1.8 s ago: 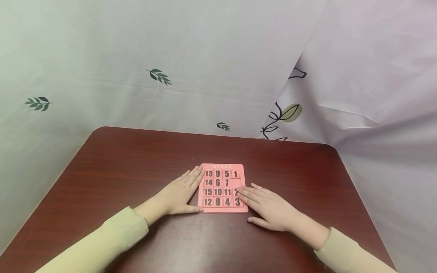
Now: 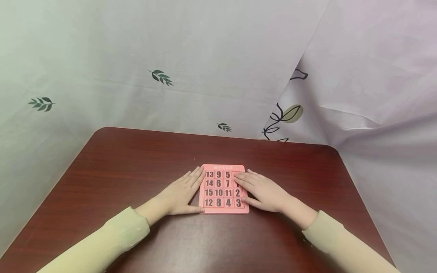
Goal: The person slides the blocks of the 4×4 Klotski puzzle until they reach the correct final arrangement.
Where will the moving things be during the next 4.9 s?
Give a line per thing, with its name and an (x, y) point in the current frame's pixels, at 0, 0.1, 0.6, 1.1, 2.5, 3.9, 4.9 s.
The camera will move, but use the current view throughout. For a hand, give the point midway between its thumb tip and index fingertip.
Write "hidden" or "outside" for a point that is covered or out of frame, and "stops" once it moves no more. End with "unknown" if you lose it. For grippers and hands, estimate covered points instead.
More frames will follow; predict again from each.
pink tile number 5: (227, 174) (228, 175) (236, 175) hidden hidden (236, 175) (236, 175)
pink tile number 14: (210, 184) (210, 184) (210, 184) (210, 184) (210, 184) (209, 184) (209, 174)
right hand: (235, 191) (231, 189) (231, 188) (229, 187) (215, 187) (211, 199) (211, 205)

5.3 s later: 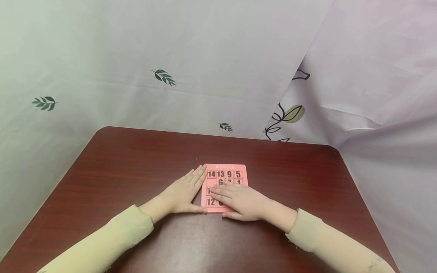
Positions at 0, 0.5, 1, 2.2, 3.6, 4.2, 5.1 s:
pink tile number 15: (211, 191) (211, 183) stops
pink tile number 12: (211, 202) (211, 202) (211, 202) (211, 191) stops
pink tile number 8: (221, 202) (221, 202) hidden (221, 202) (211, 201) stops
pink tile number 4: hidden hidden hidden hidden (230, 202) (224, 202) (221, 201)
right hand: (213, 207) (212, 197) (211, 217) (223, 217) (226, 215) (229, 218) (240, 217)

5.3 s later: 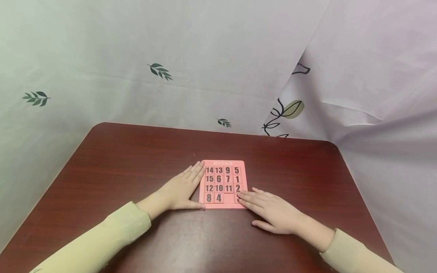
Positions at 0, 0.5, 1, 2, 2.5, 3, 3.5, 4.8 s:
pink tile number 1: (237, 180) (237, 180) (237, 180) (238, 179) (237, 180) (238, 188) stops
pink tile number 3: (238, 199) (230, 198) stops
pink tile number 2: (238, 189) (238, 189) (238, 189) (239, 199) stops
right hand: (242, 214) (232, 214) (237, 203) (239, 198) (237, 195) (239, 203) (236, 184) (227, 183)

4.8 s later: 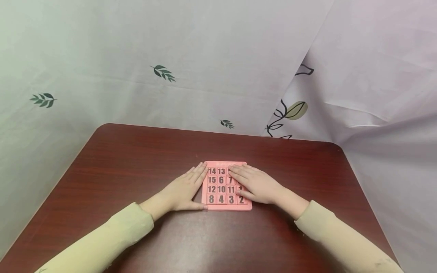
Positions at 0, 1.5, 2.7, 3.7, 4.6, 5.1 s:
pink tile number 13: (221, 171) (223, 171) hidden hidden hidden (230, 171)
pink tile number 14: (212, 171) (212, 171) (213, 171) (221, 171) stops
pink tile number 15: (212, 180) (212, 180) (212, 180) (212, 180) (212, 171) (213, 171)
right hand: (229, 184) (219, 183) (212, 180) (213, 189) (212, 181) (212, 194)

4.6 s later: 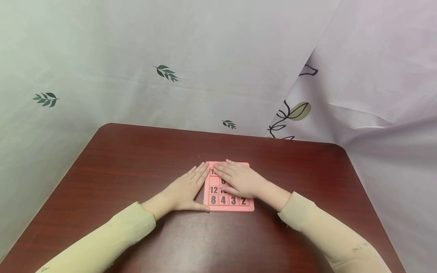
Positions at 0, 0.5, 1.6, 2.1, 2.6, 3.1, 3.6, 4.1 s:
pink tile number 12: (214, 190) (214, 190) (214, 181) stops
pink tile number 8: (214, 200) (214, 200) (214, 200) (214, 199) (214, 190) stops
right hand: (214, 181) (214, 195) (214, 195) (215, 213) (215, 201) (224, 212) stops

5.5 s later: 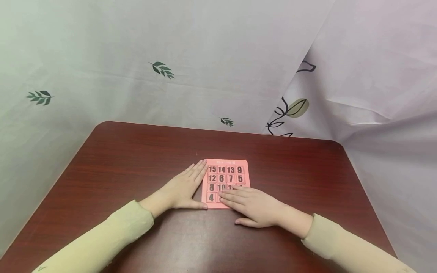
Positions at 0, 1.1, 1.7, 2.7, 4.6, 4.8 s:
pink tile number 1: (240, 187) (240, 187) (241, 188) (241, 198) stops
pink tile number 5: (240, 179) (240, 179) (240, 179) (240, 179) (241, 188) (241, 188)
pink tile number 9: (240, 170) (240, 170) (240, 170) (240, 170) (240, 179) (240, 179)
right hand: (225, 213) (238, 215) (240, 204) (243, 200) (243, 191) (240, 186)

